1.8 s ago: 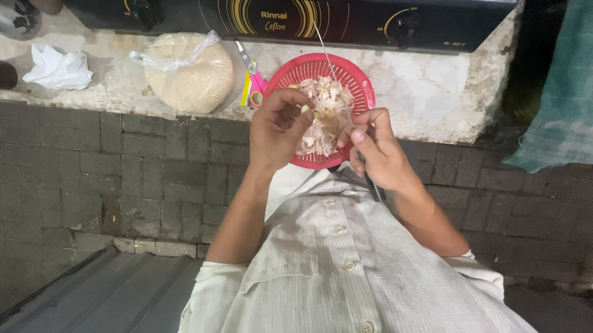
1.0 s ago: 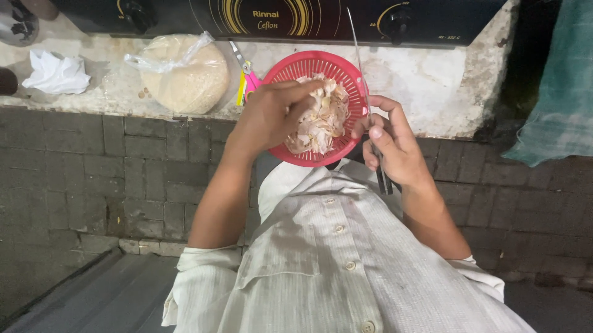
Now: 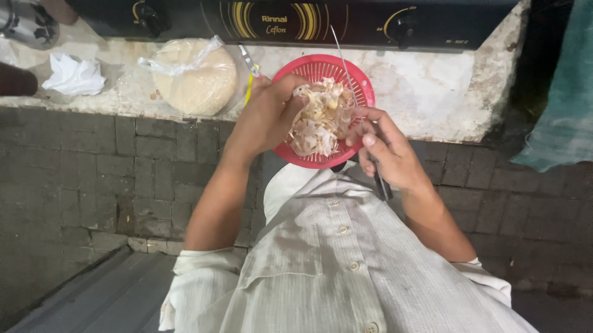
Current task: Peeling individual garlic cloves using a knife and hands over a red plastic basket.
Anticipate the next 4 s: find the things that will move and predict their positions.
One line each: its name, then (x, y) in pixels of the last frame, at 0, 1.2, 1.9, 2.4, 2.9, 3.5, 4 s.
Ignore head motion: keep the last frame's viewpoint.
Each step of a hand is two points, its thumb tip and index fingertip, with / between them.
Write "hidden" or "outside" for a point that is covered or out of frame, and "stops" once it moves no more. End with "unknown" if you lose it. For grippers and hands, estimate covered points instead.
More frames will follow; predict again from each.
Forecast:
long kitchen knife with black handle: (358, 111) (377, 94) (373, 95) (363, 98) (373, 101) (345, 115) (343, 114)
smooth pale garlic clove: hidden (353, 120) (353, 124) (337, 124) (337, 124) hidden hidden
plump garlic clove: hidden hidden hidden hidden (312, 100) (323, 114) (331, 121)
left hand: (301, 102)/(309, 89) (319, 114)/(321, 110) (312, 110)/(311, 114) (306, 101)/(304, 108) (304, 108)/(310, 95) (326, 122)/(319, 107) (332, 122)/(329, 111)
right hand: (370, 136)/(359, 112) (360, 123)/(357, 113) (359, 131)/(359, 119) (353, 132)/(353, 115) (358, 133)/(358, 116) (361, 141)/(343, 110) (355, 137)/(339, 109)

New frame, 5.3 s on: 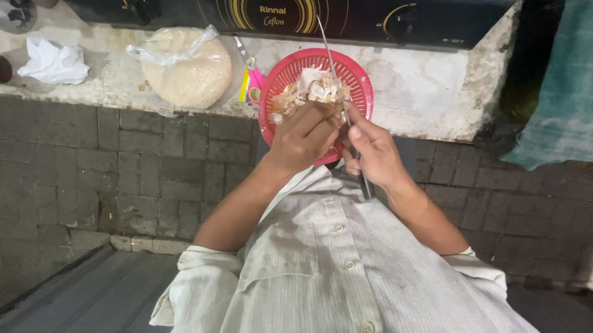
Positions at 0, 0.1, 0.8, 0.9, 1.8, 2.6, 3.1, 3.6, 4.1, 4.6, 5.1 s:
long kitchen knife with black handle: (343, 106) (342, 106) (355, 97) (354, 97) (357, 97) (350, 110) (329, 126) (331, 128) (344, 114) (339, 111) (348, 109)
plump garlic clove: (337, 115) (336, 113) (332, 101) (334, 101) (313, 103) (314, 104) (323, 109) (322, 109) (318, 107) (313, 102) (309, 108)
left hand: (339, 115)/(336, 124) (335, 115)/(334, 116) (324, 105)/(321, 91) (321, 104)/(315, 93) (299, 103)/(315, 90) (317, 111)/(306, 93) (324, 122)/(313, 99) (325, 120)/(316, 103) (314, 116)/(314, 97) (314, 110)/(308, 91) (304, 114)/(308, 94)
right hand: (356, 130)/(343, 104) (356, 130)/(345, 105) (368, 117)/(342, 107) (363, 119)/(346, 95) (368, 120)/(348, 96) (365, 127)/(351, 114) (351, 147)/(334, 110) (347, 147)/(329, 118) (359, 132)/(334, 112) (357, 130)/(341, 104) (365, 127)/(348, 106)

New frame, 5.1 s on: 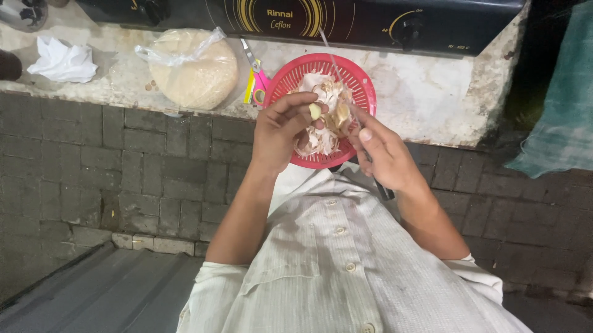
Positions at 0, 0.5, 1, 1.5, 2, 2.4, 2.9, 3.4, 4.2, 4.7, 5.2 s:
long kitchen knife with black handle: (353, 113) (375, 104) (381, 107) (378, 108) (354, 122) (370, 111) (381, 107) (376, 107) (370, 112) (350, 116) (346, 117)
papery garlic skin piece: hidden hidden hidden hidden (329, 101) (337, 113) hidden hidden hidden hidden hidden
left hand: (309, 117)/(313, 97) (311, 99)/(317, 97) (319, 134)/(312, 114) (314, 103)/(317, 98) (321, 104)/(323, 90) (316, 109)/(321, 100) (321, 121)/(318, 120) (295, 108)/(299, 111) (315, 116)/(314, 114) (329, 111)/(331, 96) (339, 122)/(335, 107)
right hand: (370, 131)/(353, 110) (384, 127)/(382, 101) (389, 131)/(383, 105) (385, 131)/(378, 104) (369, 145)/(355, 116) (380, 136)/(363, 106) (389, 132)/(372, 103) (385, 132)/(368, 105) (380, 137)/(362, 112) (366, 140)/(350, 110) (360, 140)/(347, 110)

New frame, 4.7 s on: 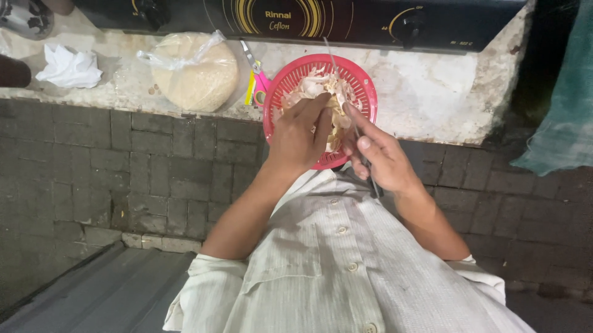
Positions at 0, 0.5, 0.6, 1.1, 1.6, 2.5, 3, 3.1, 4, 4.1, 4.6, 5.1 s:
long kitchen knife with black handle: (350, 117) (345, 117) (345, 118) (351, 117) (355, 110) (360, 111) (350, 120) (345, 127) (329, 134) (328, 131) (335, 124) (342, 119)
slender garlic clove: (334, 104) (339, 112) (337, 113) (342, 115) (341, 116) (334, 113) (309, 104) (312, 106) (320, 113) stops
left hand: (328, 111)/(330, 96) (338, 123)/(334, 108) (339, 124)/(335, 111) (343, 123)/(341, 114) (337, 119)/(335, 101) (323, 110)/(330, 102) (296, 103)/(302, 84) (297, 105)/(297, 88) (320, 114)/(317, 103) (321, 114)/(318, 102) (317, 114)/(313, 102) (314, 113)/(305, 94)
right hand: (366, 140)/(350, 110) (360, 141)/(347, 111) (360, 140)/(347, 112) (366, 140)/(350, 111) (369, 133)/(350, 107) (372, 133)/(343, 119) (366, 137)/(363, 97) (363, 140)/(347, 112) (338, 149)/(326, 111) (338, 147)/(327, 112) (354, 139)/(332, 115) (359, 133)/(338, 107)

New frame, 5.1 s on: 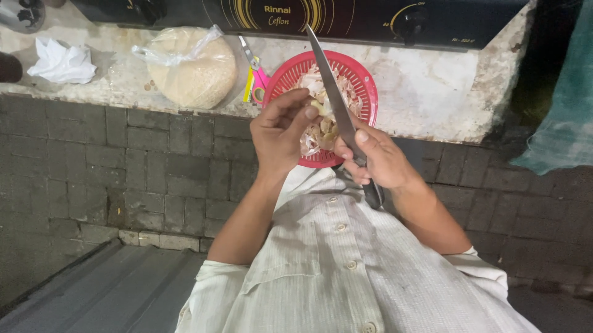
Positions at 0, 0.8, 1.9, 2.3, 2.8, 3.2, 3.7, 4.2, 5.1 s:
long kitchen knife with black handle: (342, 117) (350, 113) (329, 128) (329, 119) (341, 123) (329, 129) (338, 123) (342, 118) (351, 117)
slender garlic clove: (317, 107) (310, 108) (316, 121) (322, 116) (321, 111) (320, 115) (320, 114) (317, 110) hidden
left hand: (314, 110)/(305, 91) (308, 108)/(299, 88) (320, 123)/(310, 111) (324, 124)/(316, 114) (316, 114)/(312, 99) (318, 119)/(310, 106) (314, 114)/(311, 103) (323, 117)/(312, 100) (313, 112)/(304, 99)
right hand: (359, 131)/(338, 105) (364, 131)/(349, 101) (344, 148)/(334, 113) (346, 141)/(333, 111) (356, 144)/(340, 107) (346, 149)/(332, 120) (356, 137)/(330, 118) (360, 137)/(342, 108) (364, 132)/(366, 103)

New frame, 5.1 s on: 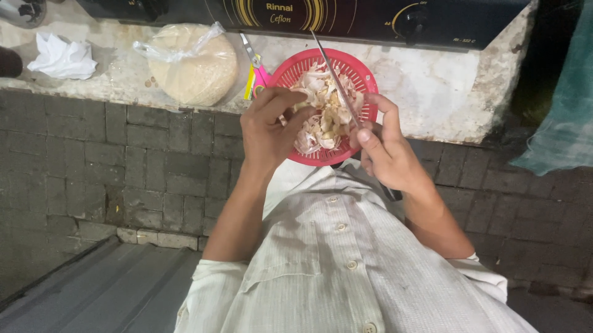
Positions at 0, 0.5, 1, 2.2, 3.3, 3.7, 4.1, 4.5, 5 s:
long kitchen knife with black handle: (352, 115) (362, 108) (370, 107) (361, 112) (348, 113) (350, 115) (349, 114) (350, 112) (344, 115)
left hand: (315, 109)/(306, 96) (331, 116)/(330, 116) (310, 103)/(311, 109) (320, 110)/(330, 103) (331, 117)/(325, 101) (329, 117)/(323, 108) (330, 117)/(331, 114) (336, 115)/(329, 107) (333, 110)/(328, 102)
right hand: (365, 130)/(368, 101) (375, 129)/(374, 112) (380, 129)/(378, 100) (373, 132)/(370, 100) (362, 138)/(342, 110) (364, 139)/(342, 111) (363, 138)/(344, 109) (363, 134)/(342, 107) (360, 138)/(345, 108)

